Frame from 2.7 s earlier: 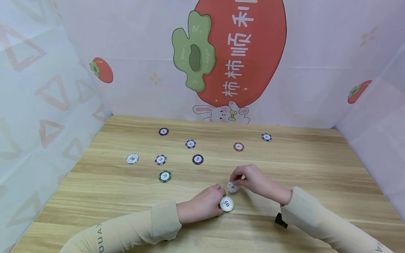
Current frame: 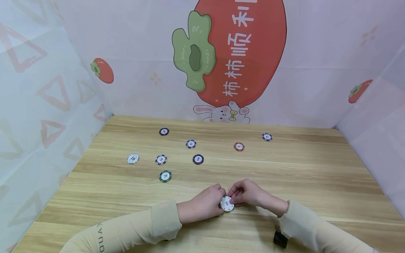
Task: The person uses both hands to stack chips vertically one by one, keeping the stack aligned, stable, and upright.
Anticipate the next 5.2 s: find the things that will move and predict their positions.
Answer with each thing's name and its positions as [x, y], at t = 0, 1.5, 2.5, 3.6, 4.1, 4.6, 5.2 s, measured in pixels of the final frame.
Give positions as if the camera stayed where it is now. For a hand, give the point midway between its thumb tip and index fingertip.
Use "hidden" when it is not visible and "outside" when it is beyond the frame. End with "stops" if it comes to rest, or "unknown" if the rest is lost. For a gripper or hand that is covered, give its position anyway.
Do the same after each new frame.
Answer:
red poker chip marked 5: [239, 147] [239, 147] hidden [237, 148] [239, 149] [240, 151] [240, 156]
right hand: [227, 201] [233, 175] [233, 151] [234, 149] [235, 151] [236, 152] [236, 156]

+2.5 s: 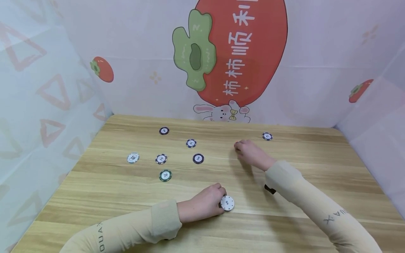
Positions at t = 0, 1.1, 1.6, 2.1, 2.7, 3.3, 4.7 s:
red poker chip marked 5: hidden [238, 147] [239, 149] [241, 151] [241, 155] [242, 163] [242, 183]
right hand: [233, 150] [234, 148] [235, 150] [236, 152] [236, 155] [238, 164] [237, 181]

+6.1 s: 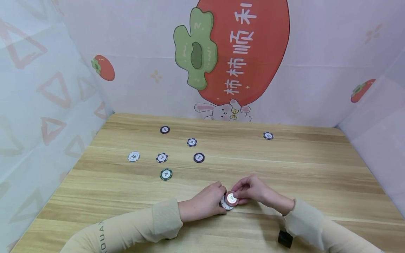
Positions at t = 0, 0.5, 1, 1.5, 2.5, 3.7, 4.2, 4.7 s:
right hand: [231, 195] [228, 197] [227, 198] [228, 196] [243, 171] [257, 141] [261, 136] [263, 134]

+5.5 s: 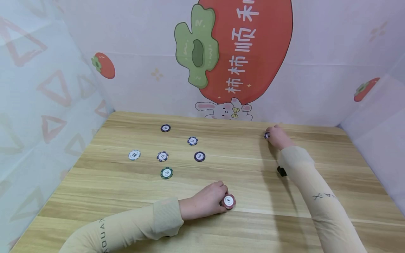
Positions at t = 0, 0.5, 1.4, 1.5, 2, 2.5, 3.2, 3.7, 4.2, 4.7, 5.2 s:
blue poker chip marked 10: [267, 136] [268, 137] [267, 142] [266, 143] [263, 151] [260, 156] [256, 168] [252, 172] [248, 178] [242, 182] [237, 190]
right hand: [265, 134] [265, 135] [263, 142] [263, 143] [260, 151] [257, 156] [252, 167] [250, 170] [247, 174] [242, 179] [237, 188]

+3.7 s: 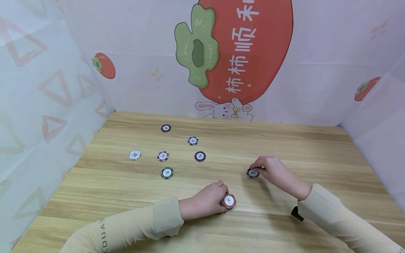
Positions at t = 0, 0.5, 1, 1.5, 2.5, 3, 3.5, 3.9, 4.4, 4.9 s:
blue poker chip marked 10: [252, 172] [248, 178] [243, 181] [238, 190] [232, 197] [230, 200] stops
left hand: [224, 205] [224, 205] [224, 204] [224, 205] [224, 205] [224, 204] [224, 204] [223, 205] [215, 201] [208, 191]
right hand: [251, 170] [247, 174] [242, 178] [238, 188] [232, 194] [229, 196] [228, 196] [229, 201] [228, 204] [226, 204]

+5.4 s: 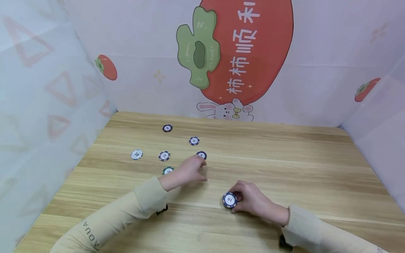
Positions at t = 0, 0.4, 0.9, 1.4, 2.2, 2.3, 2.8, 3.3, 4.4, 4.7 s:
green poker chip marked 20: [168, 170] [168, 170] [168, 170] [168, 170] [169, 173] [169, 173] [169, 175] [168, 178] [192, 185] [197, 186]
left hand: [204, 174] [195, 165] [180, 168] [172, 175] [167, 176] [167, 176] [166, 177] [165, 177] [187, 186] [194, 188]

